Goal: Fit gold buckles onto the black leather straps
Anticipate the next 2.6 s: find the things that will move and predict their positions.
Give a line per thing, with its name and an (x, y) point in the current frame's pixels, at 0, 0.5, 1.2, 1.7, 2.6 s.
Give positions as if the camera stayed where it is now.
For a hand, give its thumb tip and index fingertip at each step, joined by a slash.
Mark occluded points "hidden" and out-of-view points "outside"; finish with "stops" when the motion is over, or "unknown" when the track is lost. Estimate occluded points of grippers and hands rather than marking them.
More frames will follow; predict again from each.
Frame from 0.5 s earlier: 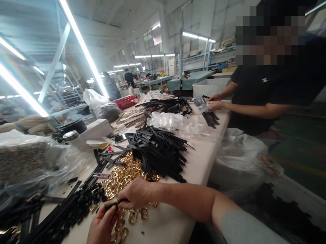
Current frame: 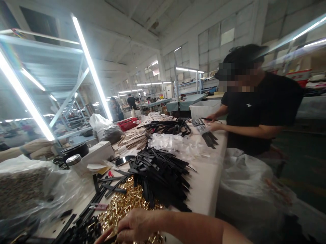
right hand: outside outside (114, 239)/outside (120, 240)/outside (121, 237)/(124, 243)

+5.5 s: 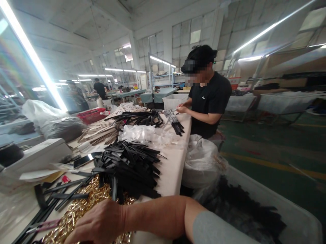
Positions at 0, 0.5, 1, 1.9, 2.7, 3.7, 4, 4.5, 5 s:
black leather strap: hidden hidden (55, 236) (57, 213) (53, 224) outside outside outside outside

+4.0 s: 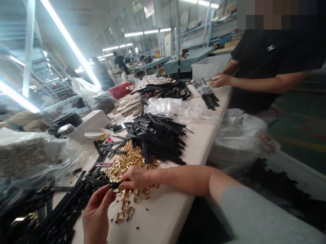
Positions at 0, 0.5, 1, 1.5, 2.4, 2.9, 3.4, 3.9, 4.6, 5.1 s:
black leather strap: (103, 182) (107, 185) (115, 188) (113, 187) (108, 178) (102, 186) (103, 192) (101, 186) (110, 190) (117, 169)
right hand: (119, 190)/(125, 191) (122, 192)/(124, 191) (124, 190)/(128, 192) (120, 190)/(126, 193) (118, 191)/(119, 192) (117, 189)/(119, 192) (116, 173)/(113, 185) (116, 187)/(112, 180) (115, 190)/(111, 190) (120, 172)/(126, 174)

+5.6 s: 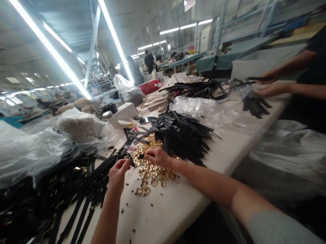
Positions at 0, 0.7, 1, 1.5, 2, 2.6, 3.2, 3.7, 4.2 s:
black leather strap: (142, 157) (139, 164) (141, 164) (136, 162) (135, 164) (132, 166) (126, 167) (128, 167) (130, 169)
gold buckle: (129, 159) (136, 163) (141, 164) (128, 160) (133, 163) (137, 164) (140, 165) (141, 166) hidden
left hand: (130, 162)/(129, 162) (137, 165)/(135, 161) (142, 167)/(139, 162) (128, 162)/(127, 164) (137, 164)/(137, 165) (147, 168)/(143, 164) (140, 165)/(136, 162) (136, 162)/(137, 162) (136, 165)/(138, 164)
right hand: (144, 159)/(147, 162) (142, 165)/(145, 166) (143, 166)/(146, 168) (142, 164)/(137, 160) (141, 169)/(134, 160) (142, 161)/(137, 156) (142, 166)/(143, 168) (145, 166)/(144, 169) (142, 165)/(146, 170)

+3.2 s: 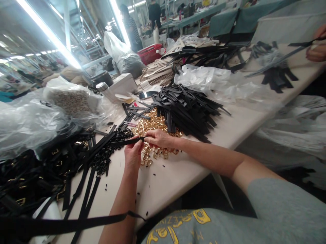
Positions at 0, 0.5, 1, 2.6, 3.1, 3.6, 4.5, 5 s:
black leather strap: (128, 141) (130, 142) (132, 143) hidden hidden (122, 137) (135, 139) (88, 161)

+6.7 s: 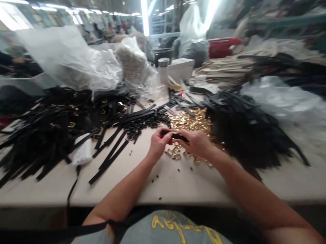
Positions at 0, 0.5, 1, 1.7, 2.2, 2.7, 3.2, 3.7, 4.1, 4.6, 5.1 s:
black leather strap: (174, 136) (180, 135) (182, 134) (196, 125) (182, 133) (182, 136) (183, 137) (187, 140) (186, 133) (184, 138) (184, 139)
gold buckle: hidden hidden hidden hidden (173, 129) (172, 135) (173, 135) (176, 133) (180, 132) (176, 137) (179, 138)
left hand: (175, 132)/(172, 132) (174, 133)/(171, 126) (177, 135)/(176, 129) (185, 143)/(185, 142) (177, 132)/(171, 129) (173, 135)/(171, 134) (176, 135)/(174, 134) (184, 141)/(185, 139) (182, 138)/(181, 138) (179, 135)/(175, 138) (180, 137)/(176, 141)
right hand: (178, 140)/(178, 136) (181, 137)/(179, 133) (183, 136)/(183, 136) (197, 121)/(190, 121) (190, 136)/(190, 143) (183, 139)/(182, 135) (185, 138)/(184, 139) (186, 139)/(186, 141) (191, 134)/(191, 136) (185, 139)/(185, 138) (184, 139)/(186, 140)

